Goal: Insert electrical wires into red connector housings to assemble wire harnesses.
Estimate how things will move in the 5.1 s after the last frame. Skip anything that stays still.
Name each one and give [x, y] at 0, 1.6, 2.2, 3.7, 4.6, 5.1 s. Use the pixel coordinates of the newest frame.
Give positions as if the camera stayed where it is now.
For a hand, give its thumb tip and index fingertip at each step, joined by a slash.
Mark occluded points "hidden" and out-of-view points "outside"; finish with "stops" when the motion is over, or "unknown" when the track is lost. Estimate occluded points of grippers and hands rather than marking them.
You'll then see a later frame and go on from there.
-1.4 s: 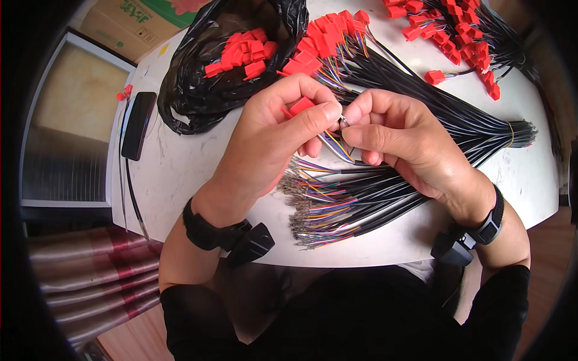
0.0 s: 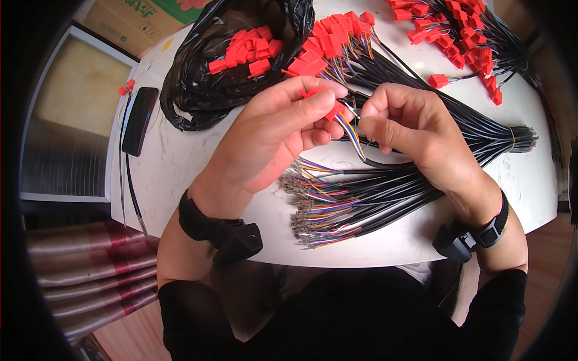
black cable with red connector: [329, 106] [331, 104] [334, 106] [326, 98] [314, 113] [323, 104]
left hand: [323, 93]/[343, 90] [333, 107]/[342, 94] [339, 110]/[350, 92] [329, 106]/[339, 80] [335, 111]/[335, 108] [330, 107]/[336, 94]
right hand: [367, 125]/[367, 126] [362, 136]/[363, 138] [360, 134]/[360, 139] [376, 102]/[368, 102] [356, 129]/[352, 121] [362, 120]/[357, 123]

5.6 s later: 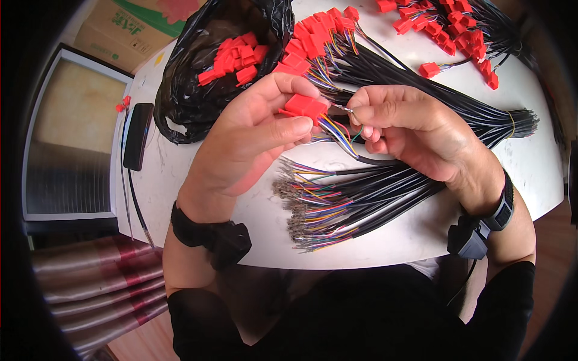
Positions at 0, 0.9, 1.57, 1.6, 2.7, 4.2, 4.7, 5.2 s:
black cable with red connector: [306, 108] [306, 108] [313, 112] [312, 111] [272, 138] stops
black cable with colored wires: hidden hidden hidden hidden [363, 172] [357, 127] [373, 105] [364, 113]
left hand: [306, 123]/[312, 91] [306, 121]/[313, 87] [319, 129]/[329, 92] [317, 127]/[328, 90] [268, 73]/[269, 42] [278, 80]/[303, 99] [321, 164]/[328, 113] [312, 141]/[325, 106]

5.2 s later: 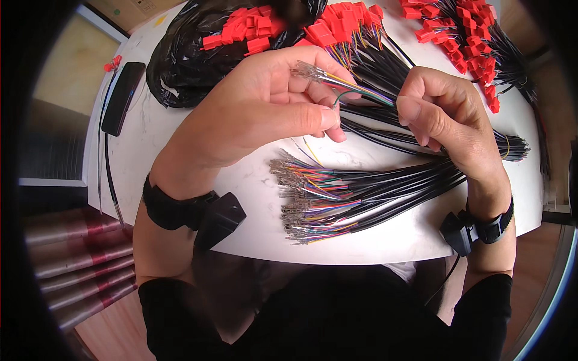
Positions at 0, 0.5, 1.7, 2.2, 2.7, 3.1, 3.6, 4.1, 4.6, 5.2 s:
black cable with colored wires: [394, 104] [378, 108] [364, 129] [362, 129] [362, 133] stops
left hand: [333, 122]/[349, 89] [309, 81]/[323, 70] [314, 105]/[328, 97] [317, 118]/[319, 110] [320, 127]/[325, 118] [323, 133]/[327, 123] [319, 124]/[324, 116] [315, 121]/[327, 111] [317, 125]/[325, 111] [313, 130]/[329, 116]
right hand: [399, 106]/[415, 128] [389, 112]/[395, 123] [376, 135]/[381, 134] [375, 134]/[378, 133] [374, 143]/[378, 138] [373, 145]/[377, 142] [377, 147]/[378, 142] [373, 142]/[378, 141] [375, 141]/[377, 139] [375, 143]/[376, 137]

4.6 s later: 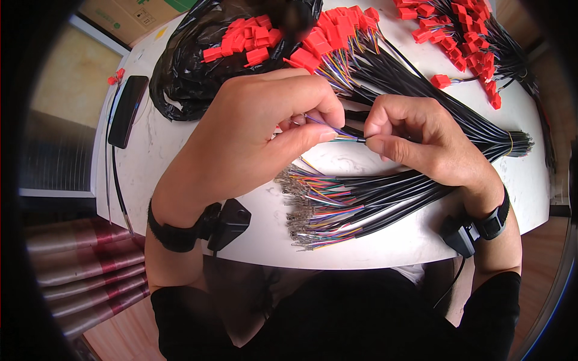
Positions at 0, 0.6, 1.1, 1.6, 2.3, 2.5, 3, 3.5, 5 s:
left hand: [318, 135]/[325, 121] [315, 139]/[330, 125] [317, 137]/[331, 124] [320, 139]/[332, 126] [322, 140]/[336, 129] [324, 141]/[338, 129] stops

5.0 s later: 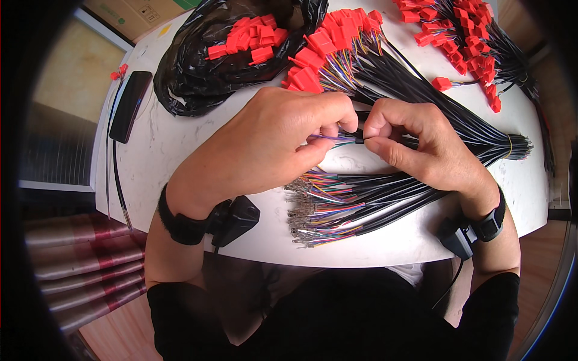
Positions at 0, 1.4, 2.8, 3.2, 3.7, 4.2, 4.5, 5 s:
black cable with colored wires: [360, 141] [362, 115] [348, 119] [347, 120] [349, 100] [357, 109] [366, 104] [359, 114]
left hand: [325, 141]/[343, 125] [327, 107]/[334, 57] [338, 112]/[340, 105] [339, 114]/[344, 99] [325, 74]/[330, 80] [331, 101]/[337, 92] [330, 100]/[336, 88] [258, 67]/[251, 51]
right hand: [376, 145]/[378, 141] [364, 121]/[363, 112] [356, 121]/[352, 120] [354, 122]/[355, 120] [348, 111]/[347, 112] [351, 120]/[352, 120] [356, 114]/[359, 114] [350, 124]/[351, 122]

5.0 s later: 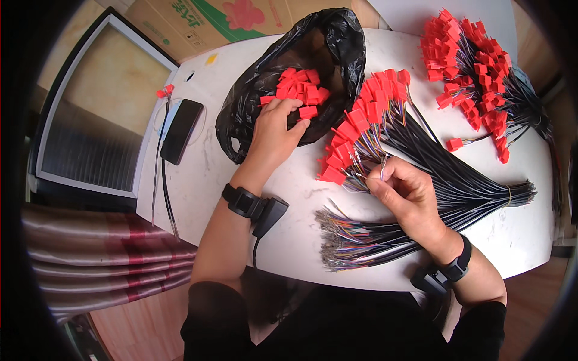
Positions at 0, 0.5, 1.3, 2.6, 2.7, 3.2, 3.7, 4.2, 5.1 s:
red connector housing: hidden [321, 126] [345, 143] [346, 154] [345, 157] [354, 164] [341, 166] stops
left hand: [304, 120]/[298, 104] [319, 129]/[326, 116] [343, 146]/[352, 136] [343, 150]/[351, 149] [345, 154]/[351, 152] [353, 164]/[357, 160] [362, 173]/[364, 159] [362, 171]/[365, 156] [363, 168]/[368, 162]
right hand: [373, 186]/[374, 184] [375, 179]/[375, 179] [380, 179]/[383, 181] [380, 181]/[385, 179] [379, 182]/[384, 180] [377, 183]/[381, 181] [365, 186]/[375, 187] [364, 186]/[374, 187] [378, 171]/[371, 176]

